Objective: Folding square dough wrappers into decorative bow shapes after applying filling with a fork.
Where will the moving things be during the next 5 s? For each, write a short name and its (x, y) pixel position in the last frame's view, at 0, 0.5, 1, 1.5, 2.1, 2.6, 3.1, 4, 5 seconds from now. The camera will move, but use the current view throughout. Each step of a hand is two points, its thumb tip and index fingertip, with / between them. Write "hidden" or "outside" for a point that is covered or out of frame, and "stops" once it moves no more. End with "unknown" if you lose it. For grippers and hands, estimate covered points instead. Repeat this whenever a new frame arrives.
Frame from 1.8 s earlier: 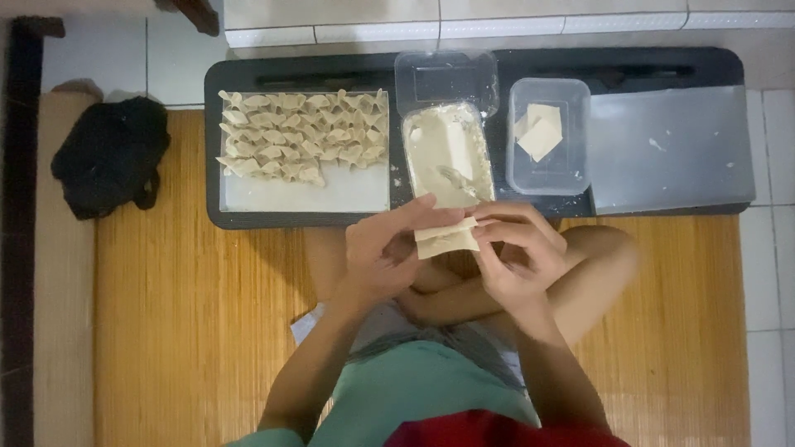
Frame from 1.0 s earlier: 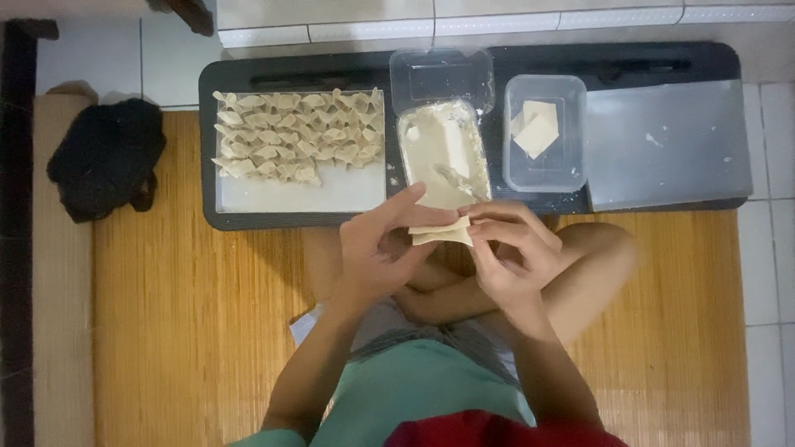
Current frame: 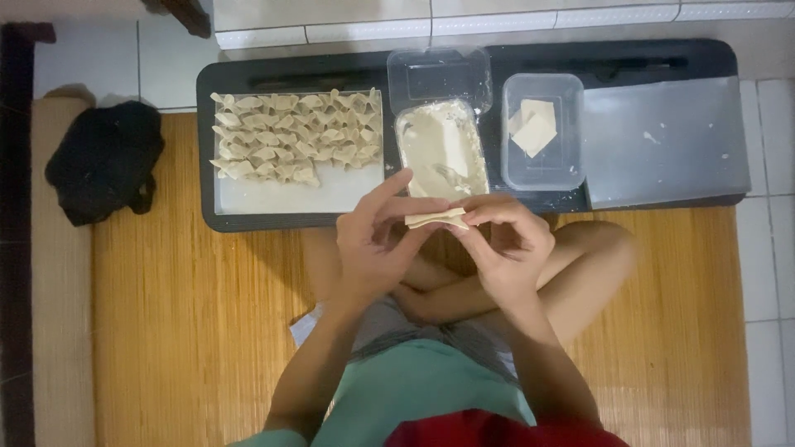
pale square dough wrapper: (437, 219) (440, 211) (443, 211) (445, 214) (454, 228) (457, 221) (461, 233) (467, 243) (469, 244)
left hand: (443, 223)/(408, 168) (436, 217)/(406, 164) (451, 217)/(417, 160) (446, 217)/(423, 173) (451, 231)/(433, 181) (457, 230)/(434, 183) (454, 236)/(430, 184) (470, 246)/(459, 212) (460, 248)/(448, 210)
right hand: (450, 222)/(468, 227) (452, 221)/(469, 226) (459, 214)/(473, 219) (472, 216)/(491, 203) (459, 238)/(469, 226) (457, 231)/(469, 224) (458, 243)/(474, 235) (470, 238)/(478, 239) (469, 252)/(477, 247)

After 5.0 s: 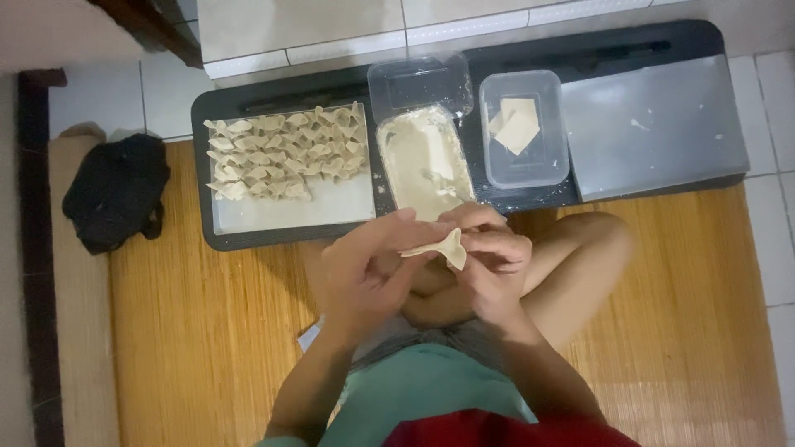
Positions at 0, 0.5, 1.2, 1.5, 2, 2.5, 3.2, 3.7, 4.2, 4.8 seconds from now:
pale square dough wrapper: (445, 247) (445, 251) (450, 254) (448, 256) (447, 253) (451, 237) (459, 224) (458, 219) (459, 214) (452, 213)
left hand: (434, 251)/(415, 215) (440, 254)/(427, 219) (440, 264)/(432, 237) (436, 263)/(428, 238) (445, 260)/(425, 225) (442, 260)/(416, 209) (438, 224)/(425, 207) (440, 226)/(433, 227) (442, 220)/(439, 223) (430, 222)/(426, 205)
right hand: (450, 255)/(457, 250) (442, 259)/(457, 256) (440, 252)/(456, 248) (439, 256)/(450, 257) (445, 247)/(454, 250) (449, 237)/(461, 238) (438, 221)/(467, 232) (445, 218)/(470, 228) (451, 216)/(471, 220) (460, 213)/(466, 203)

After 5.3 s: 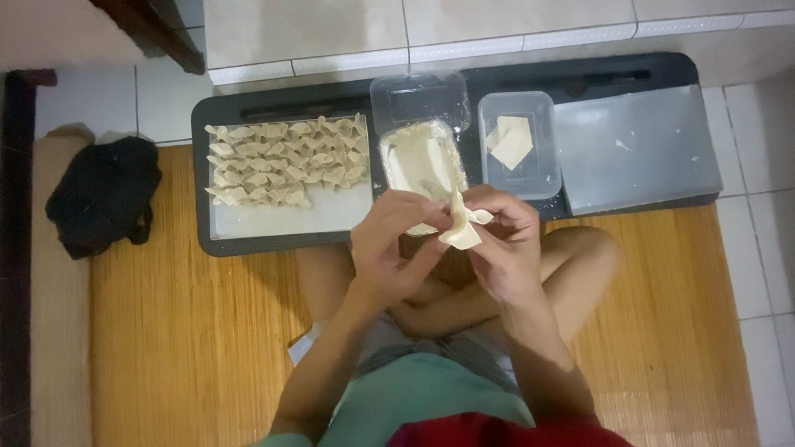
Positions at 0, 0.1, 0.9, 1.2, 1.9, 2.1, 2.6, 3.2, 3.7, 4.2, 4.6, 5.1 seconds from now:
pale square dough wrapper: (462, 223) (461, 224) (457, 217) (452, 215) (453, 223) (453, 223) (451, 230) (459, 241) (458, 232) (457, 239) (460, 252) (461, 266)
left hand: (446, 236)/(441, 212) (447, 233)/(442, 208) (444, 216)/(434, 198) (441, 215)/(418, 196) (448, 226)/(414, 199) (445, 223)/(413, 197) (447, 231)/(407, 193) (456, 237)/(415, 190) (452, 231)/(411, 184) (451, 236)/(409, 189) (450, 253)/(412, 211) (452, 263)/(422, 227)
right hand: (456, 229)/(464, 214) (454, 228)/(464, 213) (473, 213)/(481, 200) (458, 231)/(472, 201) (464, 239)/(466, 241) (463, 240)/(474, 232) (471, 242)/(476, 238) (470, 249)/(489, 244) (474, 231)/(483, 243) (474, 246)/(482, 245) (464, 252)/(484, 242) (467, 268)/(483, 278)

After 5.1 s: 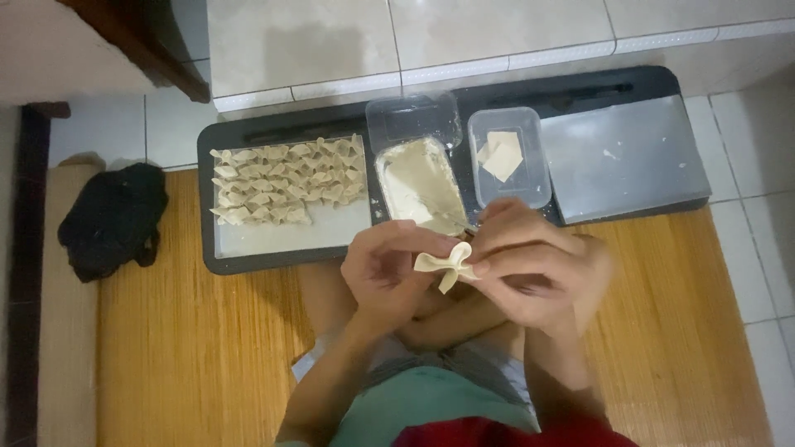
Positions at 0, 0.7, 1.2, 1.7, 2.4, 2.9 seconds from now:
pale square dough wrapper: (451, 264) (454, 270) (430, 220) (452, 232) (450, 250) (437, 240)
left hand: (443, 263)/(413, 228) (450, 269)/(419, 234) (427, 229)/(374, 212) (437, 240)/(407, 208) (441, 250)/(427, 232) (426, 239)/(419, 231)
right hand: (456, 266)/(471, 273) (458, 265)/(471, 269) (428, 255)/(442, 236) (455, 225)/(463, 217) (451, 243)/(455, 236) (440, 239)/(456, 235)

